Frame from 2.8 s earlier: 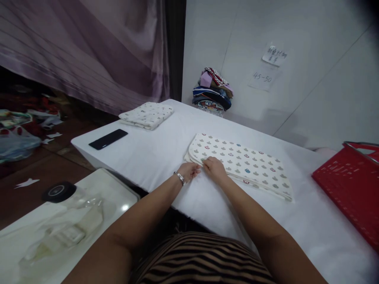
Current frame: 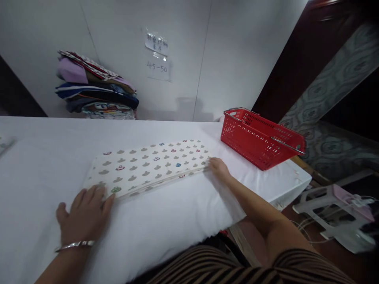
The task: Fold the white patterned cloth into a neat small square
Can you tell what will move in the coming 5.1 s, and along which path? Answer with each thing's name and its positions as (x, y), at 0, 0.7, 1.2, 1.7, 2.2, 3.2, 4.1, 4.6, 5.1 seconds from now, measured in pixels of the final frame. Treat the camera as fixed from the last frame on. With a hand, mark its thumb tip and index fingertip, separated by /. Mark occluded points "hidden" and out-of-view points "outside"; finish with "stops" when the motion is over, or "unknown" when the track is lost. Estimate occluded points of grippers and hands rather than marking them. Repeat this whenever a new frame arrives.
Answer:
white patterned cloth: (152, 166) (152, 166) (152, 165) (157, 166) (159, 165) (162, 166) (160, 169) stops
left hand: (112, 195)/(112, 178) (116, 196)/(113, 187) (116, 197)/(114, 189) (118, 194)/(119, 187) (129, 190)/(123, 181) (122, 165)/(114, 159) (119, 163)/(107, 157) (101, 166)/(85, 167) unknown
right hand: (208, 165)/(206, 163) (212, 162)/(216, 164) (214, 163)/(217, 165) (210, 161)/(210, 156) (196, 167)/(195, 161) (190, 150)/(191, 145) (191, 147)/(193, 143) (161, 153)/(163, 146) (158, 157)/(159, 150)

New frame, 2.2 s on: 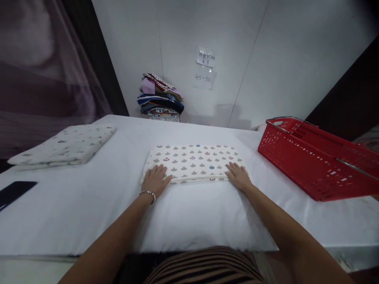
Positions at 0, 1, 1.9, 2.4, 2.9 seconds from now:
left hand: (170, 177)/(166, 169) (168, 156)/(163, 151) (166, 155)/(159, 148) (155, 154)/(146, 153) unknown
right hand: (227, 173)/(226, 166) (223, 155)/(224, 150) (224, 152)/(226, 148) (197, 152)/(199, 147) (194, 155)/(195, 149)

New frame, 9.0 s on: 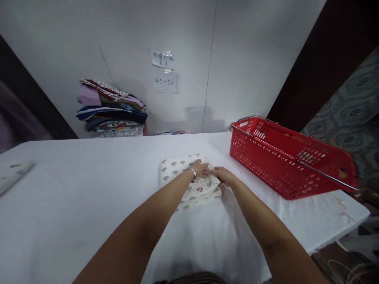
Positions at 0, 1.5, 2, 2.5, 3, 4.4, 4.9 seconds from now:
white patterned cloth: (188, 181) (182, 187) (171, 200) (180, 198) (180, 199) (160, 193) (159, 194)
left hand: (208, 164)/(202, 160) (149, 211)/(154, 191) (151, 190)/(154, 178) unknown
right hand: (208, 173)/(207, 172) (204, 194)/(208, 196) (185, 191)/(189, 174) (182, 180)/(191, 168) (181, 179)/(189, 168) (187, 191)/(191, 193) (185, 196)/(191, 200)

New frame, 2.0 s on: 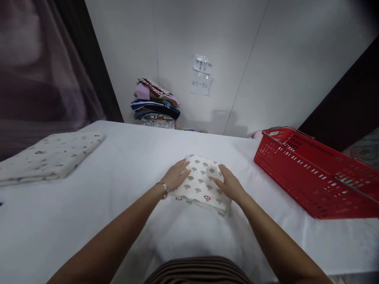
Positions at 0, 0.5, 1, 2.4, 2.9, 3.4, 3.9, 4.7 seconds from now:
white patterned cloth: (201, 184) (204, 187) (205, 187) (190, 177) stops
right hand: (214, 179)/(218, 167) (209, 171)/(216, 163) (208, 170)/(215, 163) (213, 180)/(215, 184) (212, 184)/(215, 190) (210, 200)/(208, 194) (204, 198)/(201, 196) (205, 196)/(201, 194)

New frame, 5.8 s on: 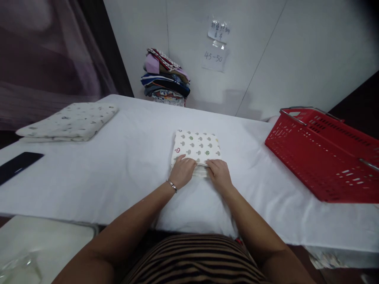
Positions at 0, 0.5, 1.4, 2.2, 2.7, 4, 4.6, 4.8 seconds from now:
left hand: (195, 164)/(196, 167) (196, 168)/(199, 167) (194, 168)/(194, 171) (194, 169)/(196, 170) (194, 167)/(198, 168) (196, 172)/(197, 171) stops

